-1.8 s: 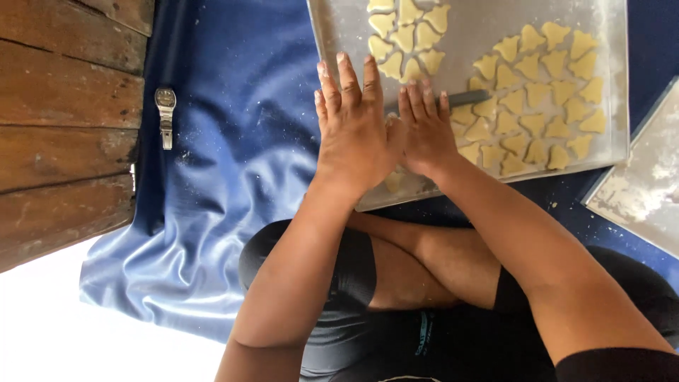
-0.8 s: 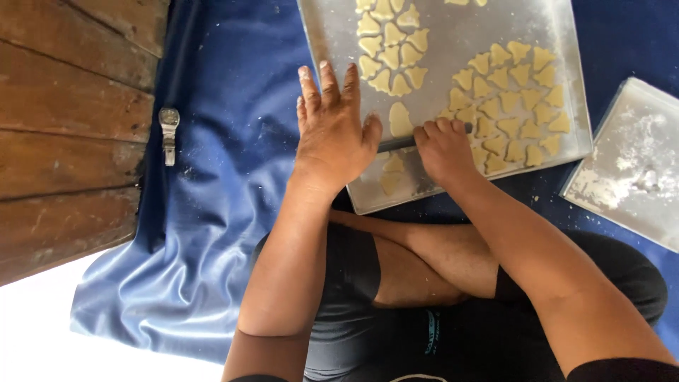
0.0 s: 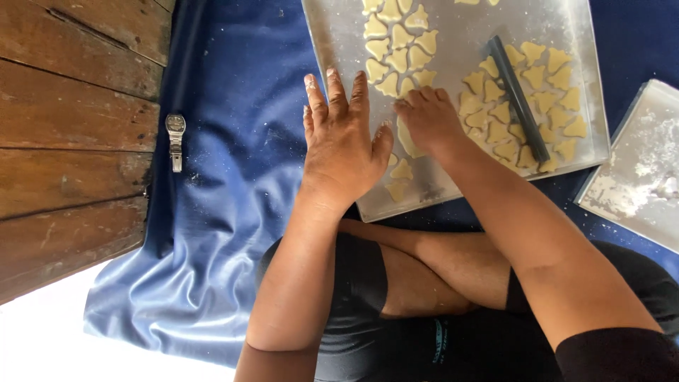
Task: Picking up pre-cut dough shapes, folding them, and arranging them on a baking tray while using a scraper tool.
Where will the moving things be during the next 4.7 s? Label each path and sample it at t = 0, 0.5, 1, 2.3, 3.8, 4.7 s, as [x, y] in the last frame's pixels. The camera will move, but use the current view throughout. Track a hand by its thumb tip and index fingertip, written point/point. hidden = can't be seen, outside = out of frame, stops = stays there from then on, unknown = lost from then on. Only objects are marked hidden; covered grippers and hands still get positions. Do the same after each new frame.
flattened oblong dough piece: [407, 136] [414, 139] [460, 184] [532, 199] [552, 201] [548, 199]
left hand: [386, 130]/[356, 77] [388, 130]/[359, 80] [431, 135]/[456, 125] [472, 160]/[487, 150] [488, 181]/[482, 186] [490, 175]/[485, 170]
right hand: [408, 119]/[402, 108] [434, 125]/[423, 123] [461, 205]/[461, 187] [481, 181]/[481, 186] [503, 160]/[495, 169] [501, 164]/[495, 163]

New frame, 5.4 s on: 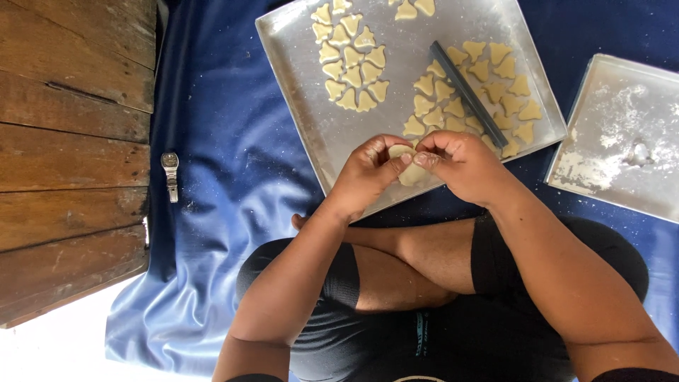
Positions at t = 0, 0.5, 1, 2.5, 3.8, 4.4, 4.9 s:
left hand: [408, 157]/[407, 149] [407, 161]/[395, 144] [400, 161]/[402, 135] [407, 156]/[408, 148] [399, 141]/[396, 126] [396, 140]/[399, 157] [400, 151]/[388, 139]
right hand: [419, 160]/[415, 163] [418, 162]/[418, 160] [423, 161]/[414, 130] [410, 166]/[416, 162] [410, 146]/[410, 153] [408, 158]/[409, 169] [416, 158]/[415, 167]

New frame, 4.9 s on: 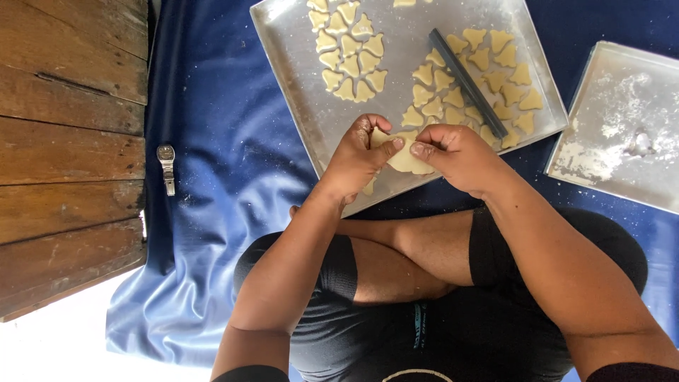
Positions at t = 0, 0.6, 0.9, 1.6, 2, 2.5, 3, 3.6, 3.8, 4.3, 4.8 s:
dark gray rolling pin: [469, 84] [469, 84] [469, 84] [469, 84] [469, 84] [469, 84] [465, 83] [402, 142] [394, 139] [393, 126] [390, 125]
flattened oblong dough piece: [405, 153] [403, 166] [401, 153] [321, 107] [323, 114] [377, 130] stops
left hand: [399, 140]/[387, 129] [402, 153]/[400, 126] [387, 128]/[393, 117] [295, 86]/[306, 73] [300, 92]/[313, 83] [360, 117]/[345, 106] [350, 107]/[340, 93] [356, 154]/[347, 143] [345, 148]/[333, 140] [308, 132]/[293, 100] [319, 131]/[299, 100]
right hand: [415, 148]/[414, 158] [404, 163]/[406, 160] [416, 146]/[411, 145] [440, 115]/[434, 107] [579, 55]/[581, 44] [592, 58]/[594, 47] [471, 106]/[479, 87] [409, 139]/[394, 131] [400, 153]/[389, 128] [346, 145]/[361, 105] [341, 138]/[358, 100]

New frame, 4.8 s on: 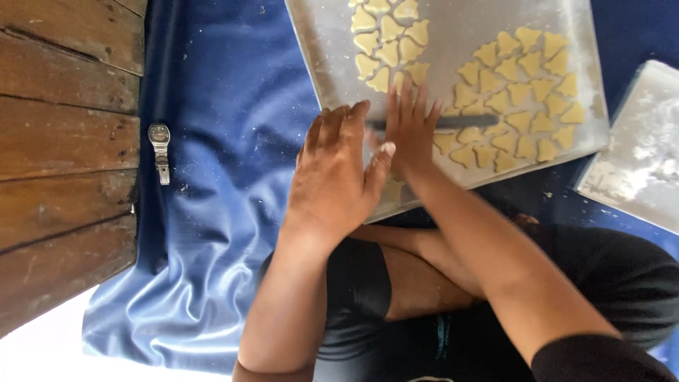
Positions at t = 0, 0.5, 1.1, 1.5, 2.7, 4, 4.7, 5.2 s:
dark gray rolling pin: [431, 123] [434, 166] outside outside [579, 84] [500, 108] [462, 133] [448, 122]
flattened oblong dough piece: [409, 123] [409, 123] [409, 123] [398, 112] [382, 152] [389, 113] [388, 117] [388, 121]
left hand: [385, 150]/[362, 103] [384, 159]/[363, 120] [387, 140]/[371, 122] [399, 123]/[384, 112] [377, 143]/[379, 130] [380, 114]/[377, 103] [361, 116]/[359, 104] [379, 156]/[376, 141]
right hand: [367, 130]/[394, 87] [416, 161]/[423, 157] outside outside [576, 99]/[585, 79] [501, 123]/[499, 99] [458, 141]/[445, 125] [442, 128]/[431, 121]

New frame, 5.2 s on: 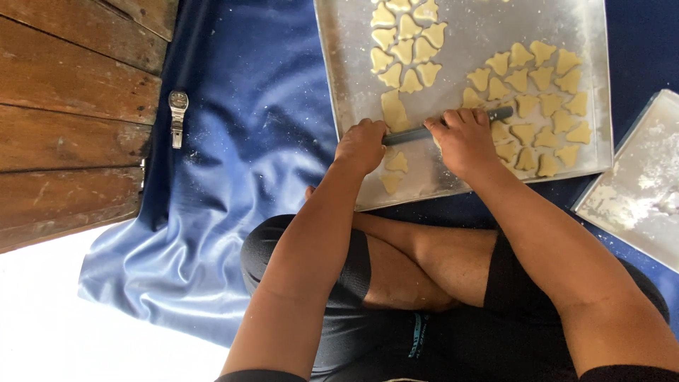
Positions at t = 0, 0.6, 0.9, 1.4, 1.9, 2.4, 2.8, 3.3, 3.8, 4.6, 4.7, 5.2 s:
dark gray rolling pin: [446, 125] [442, 120] [440, 106] [431, 106] [511, 111] [577, 122] [573, 117] [564, 120] [537, 119] [461, 127] [464, 125] [450, 148]
flattened oblong dough piece: [395, 114] [395, 114] [395, 114] [395, 114] [395, 114] [399, 118] [402, 117] [404, 115] [409, 133] [408, 130] [408, 129] [403, 122]
left hand: [381, 149]/[379, 136] [364, 111]/[366, 98] [347, 85]/[345, 52] [328, 77]/[322, 45] [368, 110]/[363, 101] [381, 107]/[379, 96] [383, 106]/[383, 106] [388, 101]/[391, 97] [396, 120]/[397, 116] [397, 117]/[398, 108] [399, 120]/[399, 108] [386, 113]/[392, 108]
right hand: [439, 130]/[431, 122] [379, 166]/[398, 120] [378, 138]/[396, 89] [426, 119]/[420, 97] [502, 108]/[497, 113] [564, 121]/[570, 104] [561, 121]/[567, 100] [553, 123]/[554, 106] [533, 125]/[520, 109] [451, 134]/[442, 128] [449, 131]/[446, 126] [445, 152]/[441, 136]

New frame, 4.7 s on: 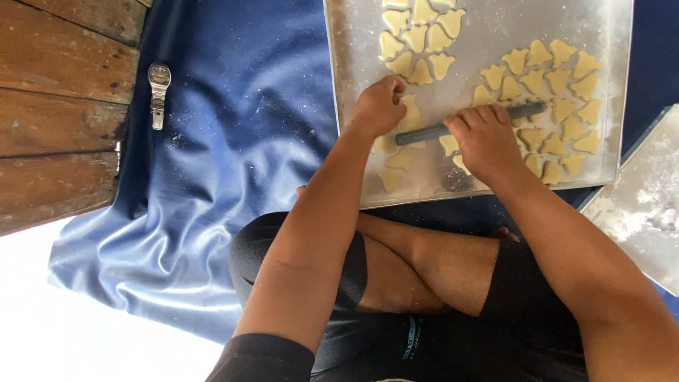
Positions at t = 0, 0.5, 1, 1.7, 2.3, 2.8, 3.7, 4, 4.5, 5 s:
dark gray rolling pin: [471, 123] [453, 147] [475, 108] [469, 111] [462, 93] [458, 88] [456, 86] [461, 94] [531, 90] [569, 138]
flattened oblong dough piece: [410, 119] [405, 112] [402, 111] [403, 112] [396, 108] hidden hidden [405, 111] [407, 112] [404, 117]
left hand: [400, 108]/[402, 94] [388, 99]/[394, 93] [388, 96]/[393, 89] [387, 98]/[392, 91] [393, 92]/[390, 88] [387, 90]/[390, 88] [383, 66]/[392, 89] [393, 85]/[394, 86] [394, 99]/[391, 91] [358, 86]/[345, 70]
right hand: [454, 128]/[451, 121] [447, 151]/[446, 133] [462, 121]/[452, 109] [421, 159]/[423, 124] [385, 149]/[408, 86] [372, 134]/[404, 73] [377, 148]/[409, 84] [441, 139]/[438, 105] [516, 93]/[512, 81] [573, 151]/[568, 144]

